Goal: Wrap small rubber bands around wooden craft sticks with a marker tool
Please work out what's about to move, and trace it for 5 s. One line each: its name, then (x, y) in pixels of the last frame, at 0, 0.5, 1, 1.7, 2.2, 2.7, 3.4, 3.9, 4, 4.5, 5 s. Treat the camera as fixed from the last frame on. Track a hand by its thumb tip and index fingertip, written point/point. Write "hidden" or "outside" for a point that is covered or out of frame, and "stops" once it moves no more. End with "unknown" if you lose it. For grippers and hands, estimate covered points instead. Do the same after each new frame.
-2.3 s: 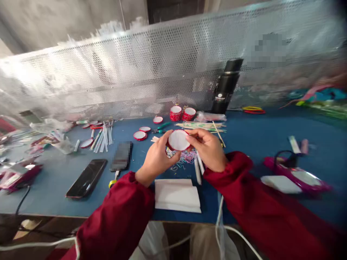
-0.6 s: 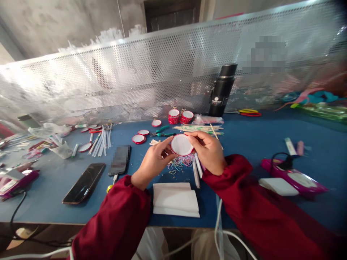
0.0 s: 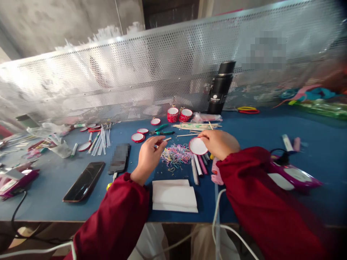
red-rimmed white round disc: (198, 146) (193, 144) (175, 153) (171, 168) (164, 154) (159, 146) (156, 143) (159, 145) (158, 145) (158, 144) (167, 153)
left hand: (166, 142)/(166, 138) (167, 143)/(168, 140) (173, 147)/(173, 145) (170, 157)/(169, 162) (161, 142)/(162, 148) (155, 134)/(155, 143) (150, 133)/(152, 140) (153, 134)/(155, 141) (153, 134)/(154, 141) (153, 134)/(154, 141) (162, 143)/(163, 147)
right hand: (202, 137)/(199, 139) (199, 138)/(195, 138) (179, 147)/(175, 145) (183, 155)/(180, 147) (177, 154)/(173, 148) (176, 155)/(170, 153) (179, 158)/(170, 164) (169, 157)/(168, 158) (169, 158)/(169, 159) (178, 149)/(180, 148) (176, 154)/(174, 156)

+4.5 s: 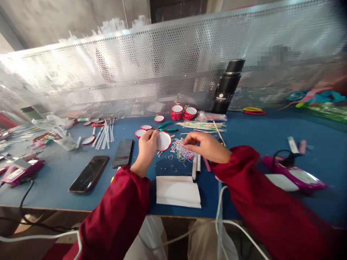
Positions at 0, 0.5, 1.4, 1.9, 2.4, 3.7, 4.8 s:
red-rimmed white round disc: (163, 141) (170, 150) (160, 138) (161, 138) (162, 139) stops
left hand: (158, 131)/(159, 137) (167, 140)/(167, 144) (154, 130)/(157, 133) (155, 130)/(159, 133) (157, 131)/(160, 134) stops
right hand: (183, 146)/(185, 146) (180, 151)/(177, 153) (164, 149)/(162, 149) (161, 150)/(160, 151) (167, 144)/(167, 143) (175, 151)/(177, 153) (182, 143)/(178, 147)

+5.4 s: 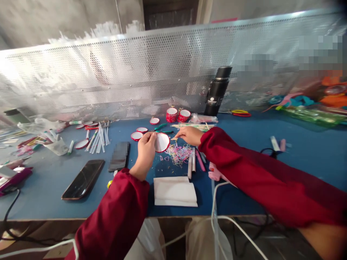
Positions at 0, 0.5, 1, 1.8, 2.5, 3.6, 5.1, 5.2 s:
red-rimmed white round disc: (162, 142) (162, 143) (162, 143) (168, 148) (173, 157) (168, 149) (164, 153) (164, 153)
left hand: (155, 133)/(158, 137) (157, 133)/(159, 138) (157, 134)/(160, 139) (164, 138)/(166, 142) (171, 148)/(170, 151) (163, 140)/(164, 144) unknown
right hand: (179, 137)/(174, 139) (186, 139)/(181, 141) (183, 144)/(178, 143) (181, 149)/(175, 142) (185, 146)/(183, 143) (174, 154)/(170, 152) (171, 138)/(170, 138) (176, 135)/(175, 135)

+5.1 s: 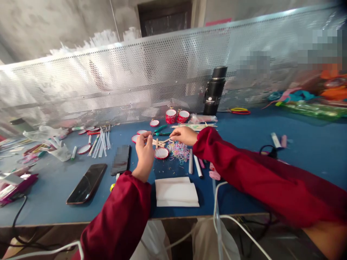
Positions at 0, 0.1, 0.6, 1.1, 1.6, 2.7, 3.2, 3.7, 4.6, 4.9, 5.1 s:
right hand: (171, 139)/(170, 139) (176, 136)/(175, 136) (195, 139)/(194, 139) (189, 142)/(186, 142) (186, 151)/(181, 150) (187, 142)/(183, 141) (198, 129)/(195, 129) (205, 150)/(208, 151) (214, 142)/(221, 145) (209, 147)/(215, 148) (209, 146)/(216, 149)

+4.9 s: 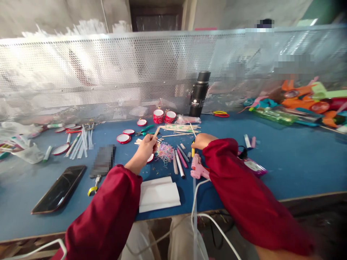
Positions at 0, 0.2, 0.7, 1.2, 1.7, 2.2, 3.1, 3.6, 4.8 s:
flat wooden craft stick: (156, 134) (157, 134) (155, 134) (158, 133) (171, 148) (164, 140) (161, 138) hidden (161, 138)
yellow marker: (193, 150) (193, 150) (191, 142) (188, 123) (186, 130) (193, 123) (167, 130) (168, 129) (169, 132)
left hand: (157, 139)/(156, 140) (158, 138)/(157, 140) (158, 137)/(156, 140) (162, 136)/(162, 140) (178, 152)/(175, 156) (171, 143)/(170, 147) (167, 137)/(166, 143) (173, 145)/(169, 150) (167, 136)/(165, 146)
right hand: (193, 146)/(198, 147) (192, 146)/(199, 148) (190, 138)/(193, 142) (187, 124)/(184, 122) (169, 139)/(177, 131) (182, 124)/(187, 121) (169, 134)/(168, 135) (161, 138)/(163, 126) (167, 135)/(169, 137)

